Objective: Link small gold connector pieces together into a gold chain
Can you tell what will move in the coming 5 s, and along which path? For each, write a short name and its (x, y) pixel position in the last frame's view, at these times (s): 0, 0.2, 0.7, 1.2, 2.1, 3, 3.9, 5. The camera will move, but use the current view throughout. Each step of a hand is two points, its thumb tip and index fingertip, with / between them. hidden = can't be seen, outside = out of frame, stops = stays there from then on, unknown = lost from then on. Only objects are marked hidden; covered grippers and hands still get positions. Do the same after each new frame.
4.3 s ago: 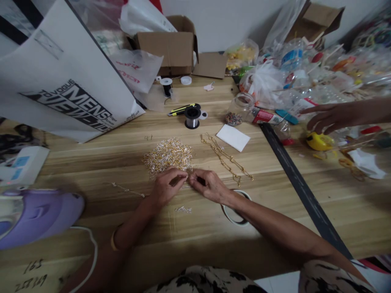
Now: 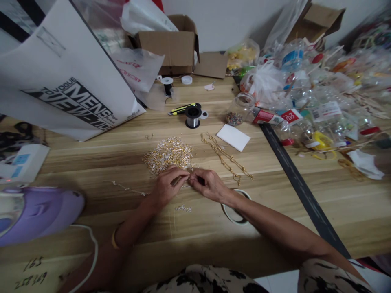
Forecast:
thin beaded gold chain: (183, 186) (183, 186) (183, 186) (182, 187) (184, 185) (179, 185) (178, 183) (171, 184)
left hand: (188, 177)/(190, 177) (188, 177)/(190, 177) (187, 176)/(189, 175) (189, 176)/(190, 176) (190, 175)/(191, 177) (178, 167)/(180, 170) (180, 167)/(185, 165) (167, 158)/(168, 159)
right hand: (193, 182)/(192, 185) (192, 182)/(193, 185) (192, 183)/(191, 176) (190, 181)/(190, 178) (195, 172)/(196, 175) (194, 172)/(195, 174) (190, 193)/(185, 193) (191, 189)/(183, 188)

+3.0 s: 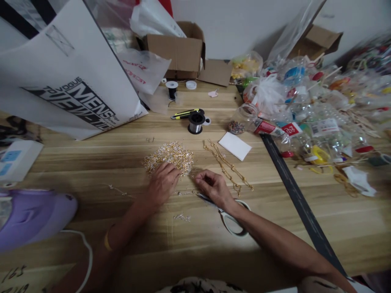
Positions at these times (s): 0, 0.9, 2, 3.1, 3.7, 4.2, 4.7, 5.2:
thin beaded gold chain: (180, 193) (179, 191) (172, 192) stops
left hand: (180, 174)/(181, 177) (181, 173)/(187, 172) (168, 164)/(169, 165) (171, 170)/(173, 174) (175, 172)/(175, 175) (175, 170)/(174, 174) (173, 169)/(173, 173) (173, 170)/(175, 171)
right hand: (196, 180)/(197, 182) (191, 202)/(185, 201) (192, 198)/(184, 196) (191, 198)/(185, 196) (191, 198)/(185, 196) (191, 196)/(187, 196) stops

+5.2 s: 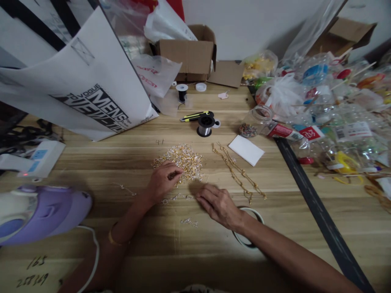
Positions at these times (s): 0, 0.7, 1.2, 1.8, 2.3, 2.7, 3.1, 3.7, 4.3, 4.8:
thin beaded gold chain: (180, 196) (180, 196) (181, 196) (181, 196) (183, 196) (186, 197) (192, 197) (192, 197) (192, 197) (187, 198)
small gold connector piece: (183, 172) (183, 172) (185, 171) (188, 176) (192, 180) (192, 186) hidden hidden hidden (188, 186)
left hand: (181, 173)/(183, 174) (183, 172)/(184, 176) (183, 173)/(185, 173) (187, 177)/(187, 178) (192, 181)/(193, 183) (191, 188)/(193, 189) (192, 196)/(188, 202) (192, 197)/(189, 202) (189, 193)/(188, 198) (185, 187)/(185, 191)
right hand: (200, 200)/(196, 200) (201, 195)/(199, 197) stops

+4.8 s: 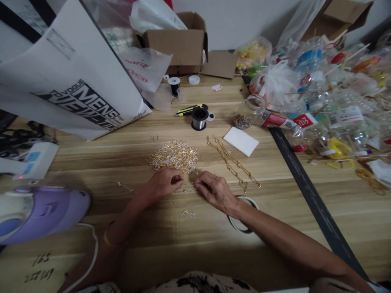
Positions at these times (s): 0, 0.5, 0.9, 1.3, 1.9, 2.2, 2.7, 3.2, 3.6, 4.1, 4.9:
small gold connector piece: (183, 179) (186, 172) (191, 177) (193, 179) stops
left hand: (180, 180)/(181, 184) (185, 174)/(186, 175) (191, 179)/(191, 177) (193, 181)/(192, 178) (194, 182)/(193, 180) (194, 182)/(193, 180) (194, 182)/(193, 180) (194, 182)/(193, 180) (194, 183)/(194, 180) (193, 182)/(194, 177) (192, 181)/(195, 178)

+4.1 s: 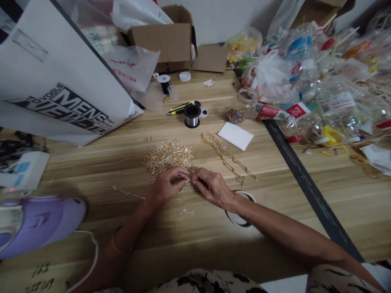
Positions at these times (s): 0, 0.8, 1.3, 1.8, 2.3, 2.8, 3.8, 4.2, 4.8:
left hand: (189, 181)/(189, 175) (188, 180)/(190, 177) (188, 180)/(191, 178) (190, 182)/(192, 179) (187, 179)/(192, 178) (188, 180)/(191, 183) (188, 180)/(191, 183) (187, 180)/(190, 183) (183, 173)/(187, 172)
right hand: (195, 182)/(193, 185) (196, 182)/(193, 185) (195, 182)/(192, 184) (194, 183)/(191, 184) (193, 183)/(193, 184) (196, 183)/(194, 184) (195, 182)/(192, 185) (194, 182)/(192, 184) (198, 175)/(196, 177)

